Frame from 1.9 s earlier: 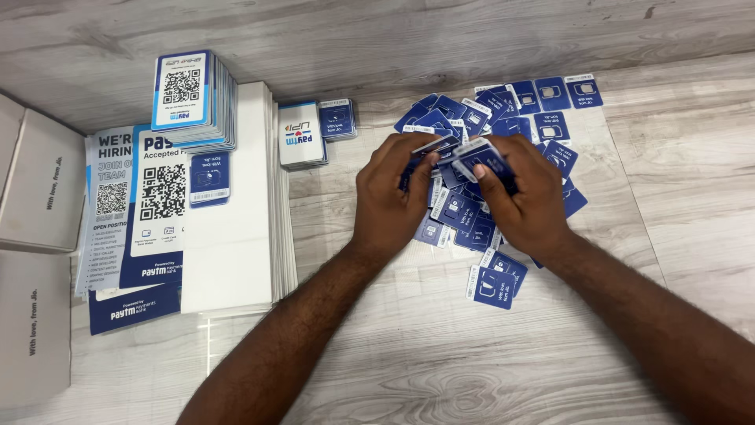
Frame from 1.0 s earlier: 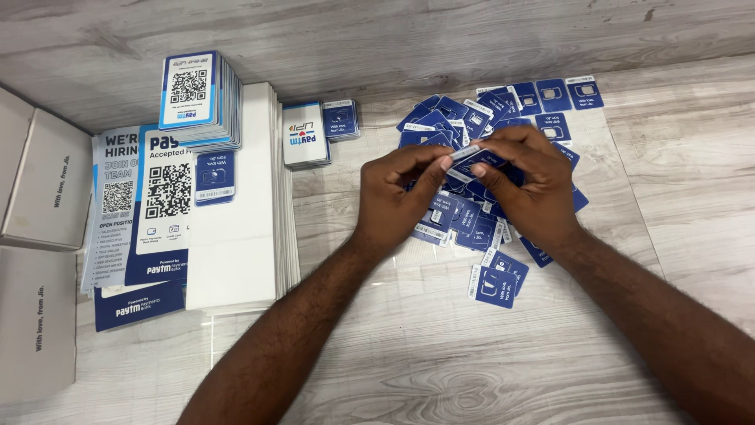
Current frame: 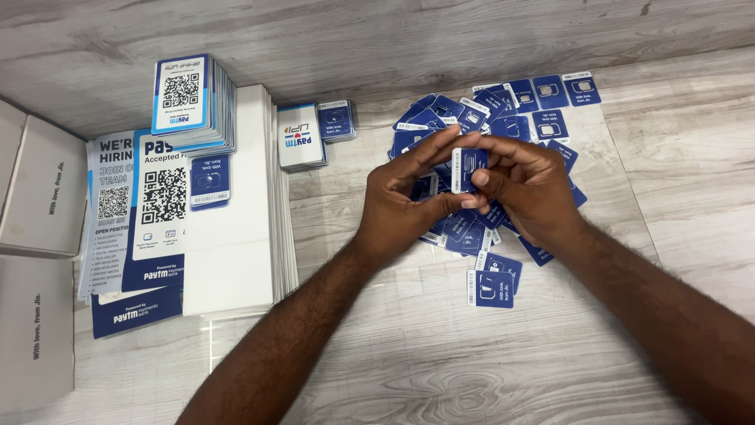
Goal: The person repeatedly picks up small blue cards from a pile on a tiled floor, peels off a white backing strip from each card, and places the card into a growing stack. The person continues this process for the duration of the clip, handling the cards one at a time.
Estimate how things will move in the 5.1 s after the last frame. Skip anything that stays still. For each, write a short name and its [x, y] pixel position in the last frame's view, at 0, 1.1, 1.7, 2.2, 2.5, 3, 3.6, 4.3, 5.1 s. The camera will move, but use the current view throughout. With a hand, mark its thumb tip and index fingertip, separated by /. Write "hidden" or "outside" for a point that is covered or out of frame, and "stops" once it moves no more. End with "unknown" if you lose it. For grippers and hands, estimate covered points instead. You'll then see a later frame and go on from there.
small bunch of blue SIM cards: [468, 170] [415, 137] [329, 120] [324, 115] [327, 113] [322, 118] [326, 122] stops
loose pile of blue SIM cards: [481, 177] [481, 177] [481, 177] [481, 177] [481, 177] [481, 177] [481, 177] [481, 177] [452, 155]
left hand: [470, 199]/[458, 127] [390, 144]/[394, 126] [460, 238]/[463, 238] [449, 213]/[453, 210] [450, 212]/[454, 207] [450, 211]/[454, 206] [449, 211]/[453, 206] [470, 199]/[438, 137] [449, 172]/[440, 128]
right hand: [479, 175]/[468, 145] [430, 148]/[437, 141] [333, 137]/[333, 134] [329, 137]/[321, 130] [333, 136]/[330, 134] [326, 140]/[312, 112] [327, 152]/[317, 141] [519, 218]/[549, 72] [449, 190]/[467, 122]

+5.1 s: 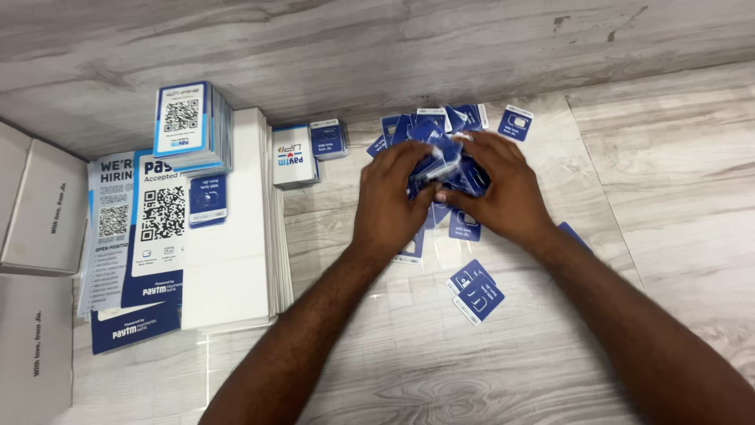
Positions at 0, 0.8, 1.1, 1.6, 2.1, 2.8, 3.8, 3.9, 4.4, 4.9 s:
small bunch of blue SIM cards: [446, 163] [452, 167] [446, 167] [463, 162] [450, 173] [444, 171] [445, 172] [443, 175] [449, 177] [430, 154]
loose pile of blue SIM cards: [442, 171] [439, 189] stops
left hand: [440, 187]/[431, 146] [435, 178]/[426, 159] [438, 181]/[410, 136] [429, 175]/[430, 153] [438, 184]/[443, 166] [431, 178]/[438, 166] [444, 191]/[435, 145] [441, 189]/[435, 145] [446, 191]/[438, 142] [432, 171]/[420, 137]
right hand: [441, 204]/[456, 141] [478, 162]/[482, 141] [470, 170]/[468, 140] [482, 164]/[482, 143] [474, 174]/[460, 153] [457, 177]/[451, 161] [450, 199]/[458, 183] [444, 207]/[451, 185] [444, 212]/[455, 179] [445, 202]/[460, 154]

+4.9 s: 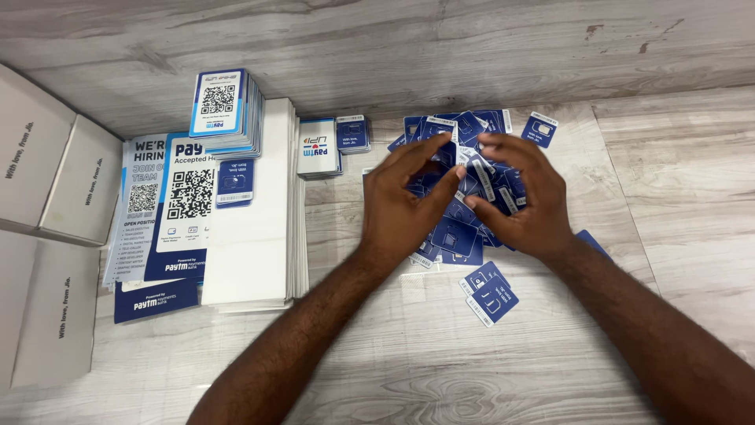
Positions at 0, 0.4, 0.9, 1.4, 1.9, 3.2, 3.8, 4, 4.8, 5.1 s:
small bunch of blue SIM cards: [455, 153] [437, 162] [345, 123] [344, 124] [352, 133] stops
left hand: [456, 171]/[445, 136] [431, 168]/[422, 146] [490, 265]/[479, 264] [500, 258]/[486, 264] [438, 178]/[408, 140] [450, 185]/[450, 154] [452, 174]/[438, 173] [444, 173]/[437, 171] [461, 187]/[464, 163] [456, 182]/[463, 170]
right hand: [466, 202]/[485, 155] [456, 177]/[462, 170] [360, 137]/[359, 130] [356, 146]/[346, 137] [482, 250]/[508, 161] [490, 181]/[495, 168] [485, 185]/[487, 173] [482, 195]/[485, 185] [477, 185]/[479, 155] [480, 188]/[478, 161]

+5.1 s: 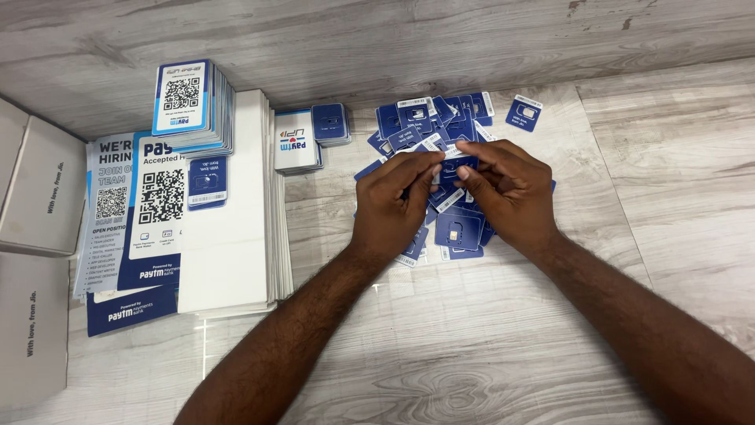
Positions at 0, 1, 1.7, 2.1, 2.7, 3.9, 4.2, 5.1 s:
small bunch of blue SIM cards: [451, 169] [443, 188] [444, 184] [446, 166] [442, 155] [440, 169] [524, 99] [578, 91]
left hand: [437, 170]/[443, 158] [425, 205]/[434, 131] [424, 198]/[438, 137] [441, 179]/[426, 129] [431, 161]/[448, 175] [431, 162]/[441, 146] [415, 161]/[438, 141] [438, 180]/[471, 199]
right hand: [462, 175]/[458, 147] [444, 214]/[455, 172] [445, 207]/[452, 174] [461, 187]/[466, 168] [441, 229]/[445, 183] [449, 197]/[458, 187] [539, 121]/[546, 133] [599, 100]/[583, 99]

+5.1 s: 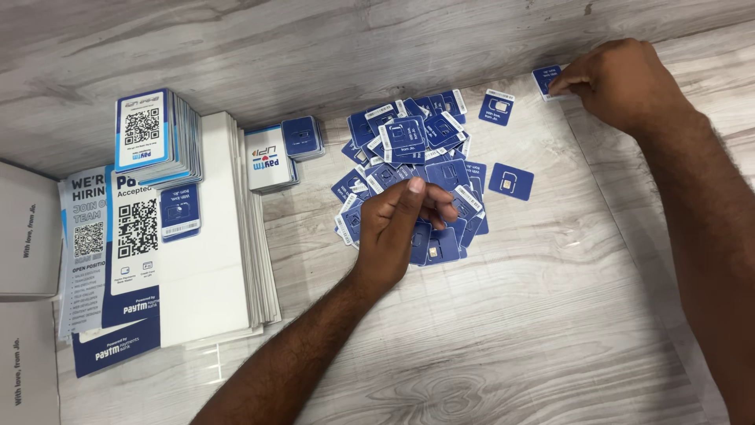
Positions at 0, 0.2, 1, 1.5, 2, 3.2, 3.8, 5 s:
small bunch of blue SIM cards: hidden hidden [421, 166] [439, 169] [432, 164] [432, 163] [431, 159] [419, 190]
left hand: [412, 185]/[448, 201] [399, 181]/[425, 190] [409, 184]/[402, 151] [413, 189]/[402, 138] [411, 190]/[411, 149] [403, 173]/[399, 162] [427, 185]/[421, 162] [431, 192]/[401, 138]
right hand: [573, 86]/[556, 86] [578, 84]/[552, 82] [437, 181]/[430, 154] [451, 171]/[450, 153] [453, 161]/[448, 154] [460, 148]/[455, 144] [456, 153]/[456, 143] [410, 226]/[428, 156]

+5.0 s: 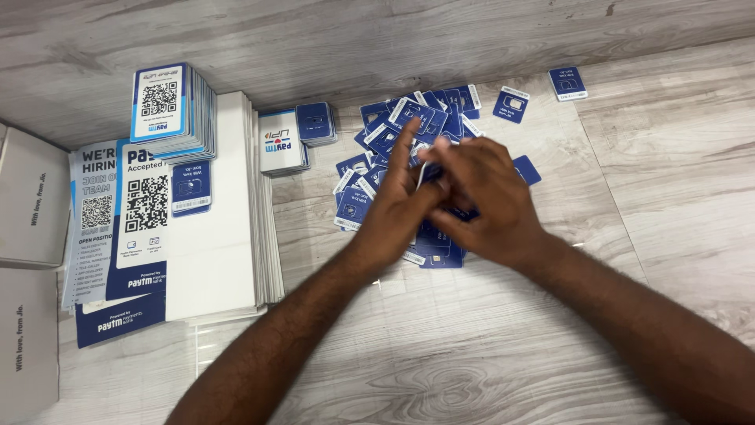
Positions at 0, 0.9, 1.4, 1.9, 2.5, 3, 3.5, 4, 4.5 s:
small bunch of blue SIM cards: [428, 175] [464, 120] [566, 77] [562, 80] [554, 85] stops
left hand: [439, 179]/[411, 126] [422, 158]/[417, 129] [414, 172]/[423, 170] [411, 172]/[420, 171] [414, 191]/[393, 128] [405, 161]/[402, 137] [418, 163]/[412, 127] [408, 162]/[397, 122] [402, 164]/[396, 126]
right hand: [416, 213]/[439, 141] [483, 128]/[492, 126] [582, 84]/[575, 84] [586, 88]/[570, 87] [446, 246]/[436, 144] [439, 176]/[443, 135] [467, 149]/[459, 128] [460, 154]/[443, 138] [447, 172]/[438, 132]

